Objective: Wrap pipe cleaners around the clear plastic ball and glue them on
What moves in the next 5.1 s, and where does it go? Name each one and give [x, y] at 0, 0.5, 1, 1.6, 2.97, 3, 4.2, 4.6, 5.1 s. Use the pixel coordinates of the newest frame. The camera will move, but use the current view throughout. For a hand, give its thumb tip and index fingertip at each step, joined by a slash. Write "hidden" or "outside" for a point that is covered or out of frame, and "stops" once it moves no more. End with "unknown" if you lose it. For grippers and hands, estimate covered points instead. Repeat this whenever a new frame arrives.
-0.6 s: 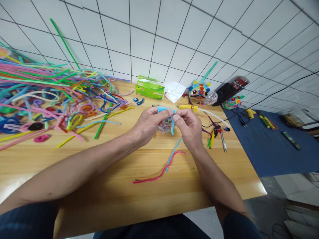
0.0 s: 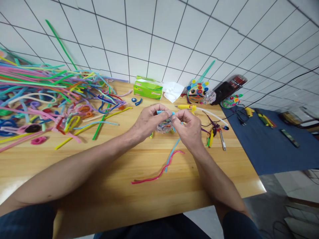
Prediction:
coiled light blue pipe cleaner: [169, 114] [170, 118] [169, 120] [177, 123] [167, 110] [166, 110] [167, 114] [172, 118] [172, 119]
left hand: [176, 115]/[168, 115] [178, 112]/[168, 118] [179, 114]/[167, 119] [171, 124]/[175, 117] [174, 110]/[168, 115] [174, 110]/[167, 115] [175, 115]/[171, 110] [170, 121]/[175, 115] [169, 119]/[169, 120]
right hand: [172, 117]/[174, 121] [172, 117]/[175, 120] [173, 118]/[175, 121] [175, 117]/[176, 121] [172, 119]/[167, 116] [172, 119]/[166, 116] [171, 116]/[172, 119] [173, 118]/[174, 121] [168, 116]/[172, 121]

